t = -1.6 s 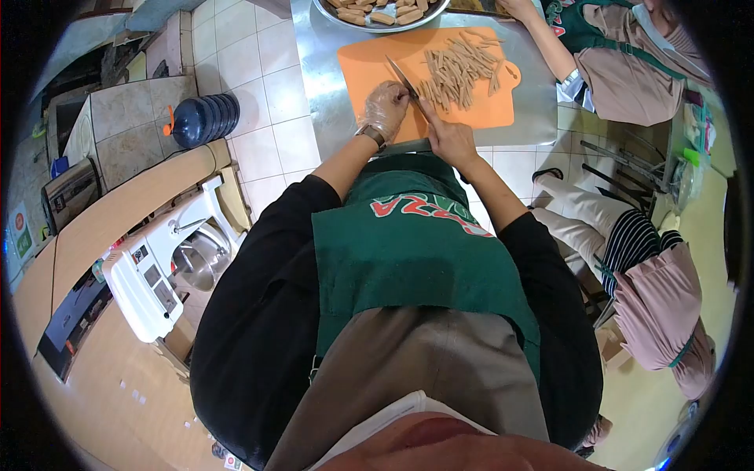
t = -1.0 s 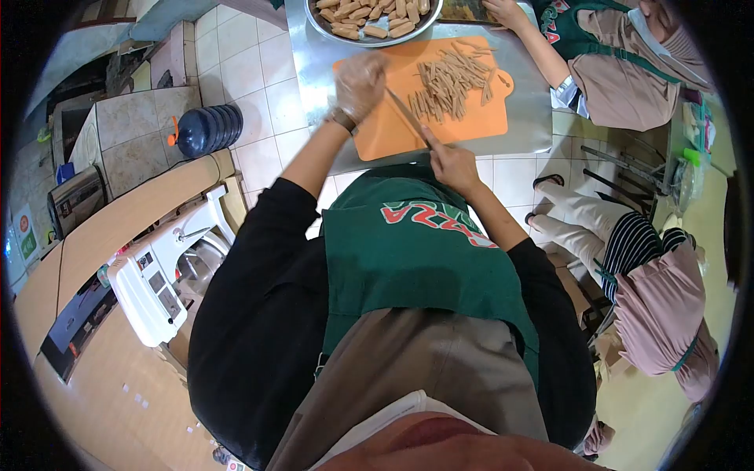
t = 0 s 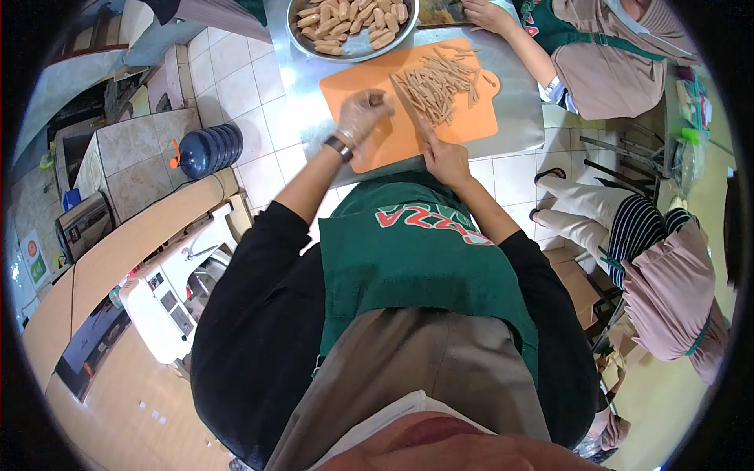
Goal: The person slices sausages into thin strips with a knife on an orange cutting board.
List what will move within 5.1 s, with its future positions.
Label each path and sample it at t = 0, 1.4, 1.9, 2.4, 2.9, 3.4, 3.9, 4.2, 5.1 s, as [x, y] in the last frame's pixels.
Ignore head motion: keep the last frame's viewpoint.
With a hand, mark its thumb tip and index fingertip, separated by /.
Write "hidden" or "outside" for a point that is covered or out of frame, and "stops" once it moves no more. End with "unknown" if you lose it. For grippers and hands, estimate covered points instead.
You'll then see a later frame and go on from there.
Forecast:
kitchen knife: [409, 107] [392, 107] [392, 113] [408, 117] [399, 111] [397, 109] [397, 106] [395, 103] [412, 125]
right hand: [427, 149]/[423, 114] [410, 156]/[406, 120] [412, 155]/[406, 122] [421, 158]/[420, 124] [414, 155]/[411, 120] [412, 153]/[412, 119] [413, 151]/[411, 118] [410, 150]/[409, 115] [424, 164]/[423, 133]

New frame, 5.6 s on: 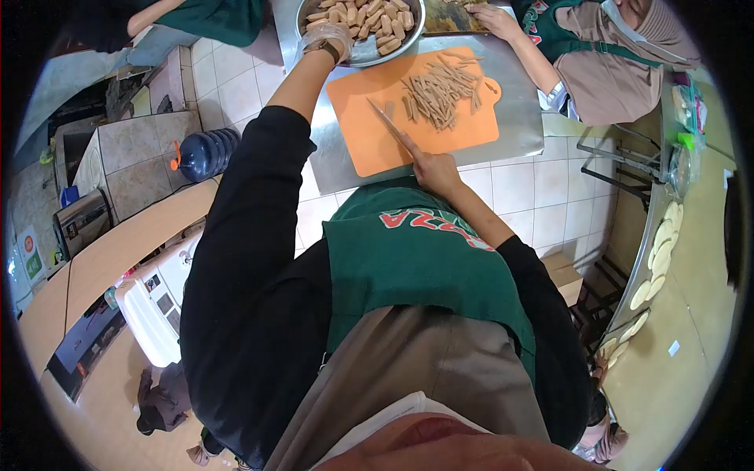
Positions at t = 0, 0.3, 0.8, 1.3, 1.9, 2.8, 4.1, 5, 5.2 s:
pale brown sausage: hidden hidden [355, 47] [392, 118] [392, 119] [389, 115] [390, 120] [388, 117] [388, 115]
left hand: [341, 45]/[334, 40] [346, 52]/[337, 41] [357, 48]/[348, 41] [389, 116]/[379, 108] [392, 116]/[386, 113] [388, 118]/[383, 113] [392, 115]/[386, 112] [389, 114]/[385, 111] [384, 115]/[383, 111]
right hand: [418, 165]/[404, 133] [421, 156]/[415, 122] [421, 158]/[416, 124] [418, 161]/[413, 126] [414, 163]/[412, 126] [409, 154]/[404, 121] [410, 161]/[408, 125] [418, 171]/[415, 135] [418, 159]/[408, 127]

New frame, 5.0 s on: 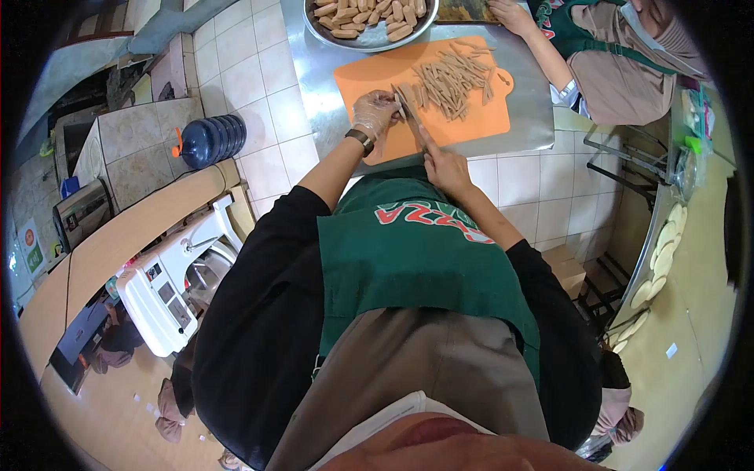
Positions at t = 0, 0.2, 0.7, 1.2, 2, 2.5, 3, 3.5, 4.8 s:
kitchen knife: [411, 118] [408, 106] [412, 107] [399, 118] [404, 105] [398, 100] [388, 93] [403, 106] [394, 100]
pale brown sausage: hidden hidden hidden outside [393, 104] [393, 102] [386, 100] [393, 103] [393, 110]
left hand: [399, 102]/[395, 98] [394, 102]/[392, 99] [349, 15]/[348, 9] [355, 5]/outside [398, 107]/[384, 98] [394, 102]/[385, 97] [393, 98]/[388, 95] [394, 108]/[389, 103] [397, 109]/[393, 105]
right hand: [428, 161]/[426, 124] [428, 149]/[418, 116] [433, 149]/[428, 112] [425, 157]/[412, 124] [424, 152]/[419, 118] [422, 144]/[413, 112] [416, 135]/[402, 101] [422, 149]/[417, 116] [415, 143]/[407, 110]

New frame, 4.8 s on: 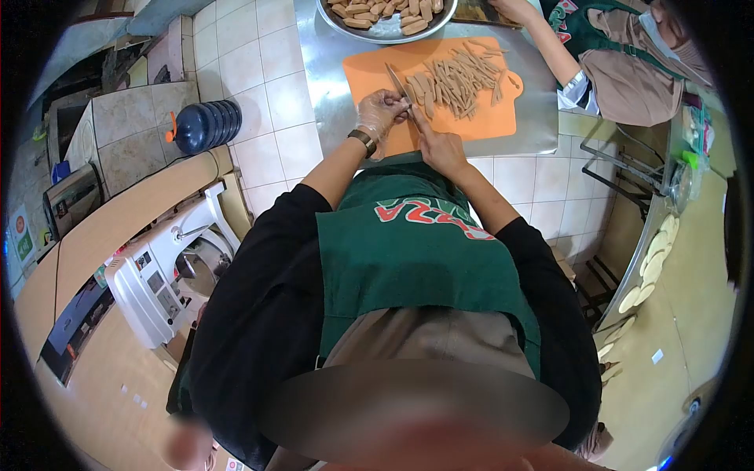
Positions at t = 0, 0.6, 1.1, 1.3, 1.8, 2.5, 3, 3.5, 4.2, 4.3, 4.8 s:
kitchen knife: [404, 94] [418, 101] [403, 118] [410, 109] [412, 101] [404, 103] [395, 95] [413, 118] [401, 94] [411, 100] [402, 108]
pale brown sausage: hidden hidden hidden hidden [391, 103] [394, 104] [393, 102] [396, 107] [399, 107] [398, 108] [397, 117]
left hand: [406, 104]/[402, 99] [396, 103]/[391, 95] [357, 4]/outside [359, 5]/outside [398, 107]/[396, 94] [397, 103]/[390, 98] [400, 102]/[393, 98] [396, 107]/[390, 99] [395, 116]/[397, 112] [397, 116]/[398, 111] [398, 108]/[393, 107]
right hand: [423, 139]/[418, 106] [438, 146]/[432, 113] [436, 153]/[421, 121] [436, 148]/[425, 115] [433, 145]/[429, 111] [429, 147]/[422, 116] [422, 135]/[412, 104] [438, 159]/[428, 126] [420, 135]/[413, 101] [428, 142]/[425, 109] [421, 151]/[416, 117]

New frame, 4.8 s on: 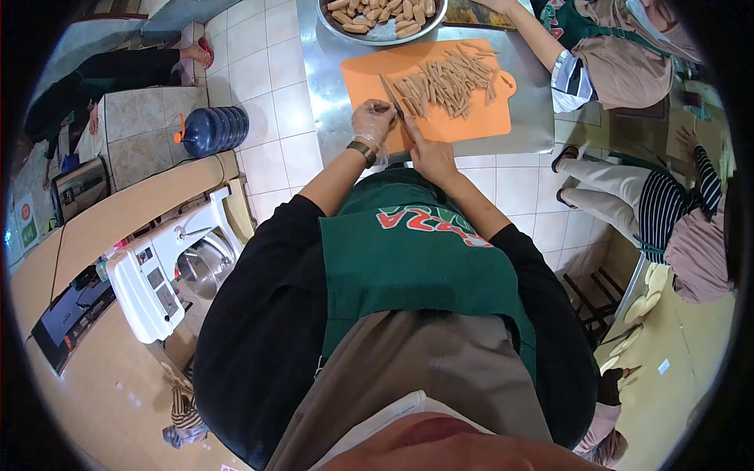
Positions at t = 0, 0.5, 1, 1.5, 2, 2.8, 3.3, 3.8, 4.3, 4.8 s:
kitchen knife: [396, 106] [402, 101] [390, 107] [386, 103] [396, 118] [402, 105] [403, 100] [399, 100] [396, 98] [389, 92]
pale brown sausage: hidden hidden hidden hidden hidden hidden [378, 52] [392, 102] stops
left hand: [393, 108]/[389, 107] [392, 108]/[385, 105] [389, 108]/[383, 105] [391, 110]/[384, 105] [389, 109]/[382, 104] [365, 18]/[361, 18] [384, 56]/[376, 50] [392, 102]/[383, 98] stops
right hand: [415, 148]/[409, 114] [415, 145]/[415, 108] [411, 149]/[405, 117] [407, 142]/[399, 109] [419, 158]/[411, 125] [425, 148]/[413, 110] [425, 140]/[417, 107] [419, 141]/[413, 109] [417, 142]/[409, 109] [410, 134]/[399, 101]

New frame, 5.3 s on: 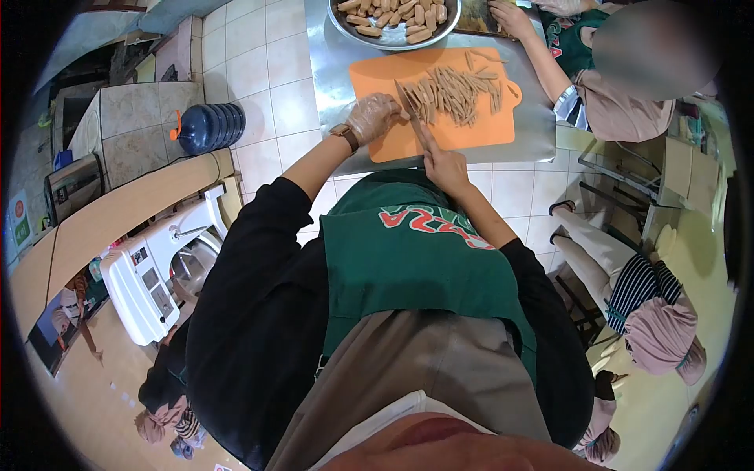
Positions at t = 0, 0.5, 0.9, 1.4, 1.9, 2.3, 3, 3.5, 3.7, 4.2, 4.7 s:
kitchen knife: [412, 115] [408, 102] [406, 111] [403, 107] [407, 116] [406, 102] [411, 113] [408, 107] [407, 106] [408, 105] [404, 100]
left hand: [398, 122]/[395, 116] [403, 117]/[398, 115] [403, 115]/[397, 111] [402, 115]/[397, 108] [402, 113]/[397, 108] [401, 107]/[397, 101] [374, 20]/[371, 18] [403, 113]/[391, 101] [403, 112]/[397, 103] stops
right hand: [428, 157]/[425, 123] [420, 148]/[421, 111] [420, 158]/[421, 122] [419, 154]/[416, 119] [422, 164]/[421, 128] [425, 148]/[420, 114] [435, 154]/[426, 119] [425, 150]/[422, 118] [423, 150]/[420, 117] [422, 150]/[421, 118] [420, 143]/[417, 111]

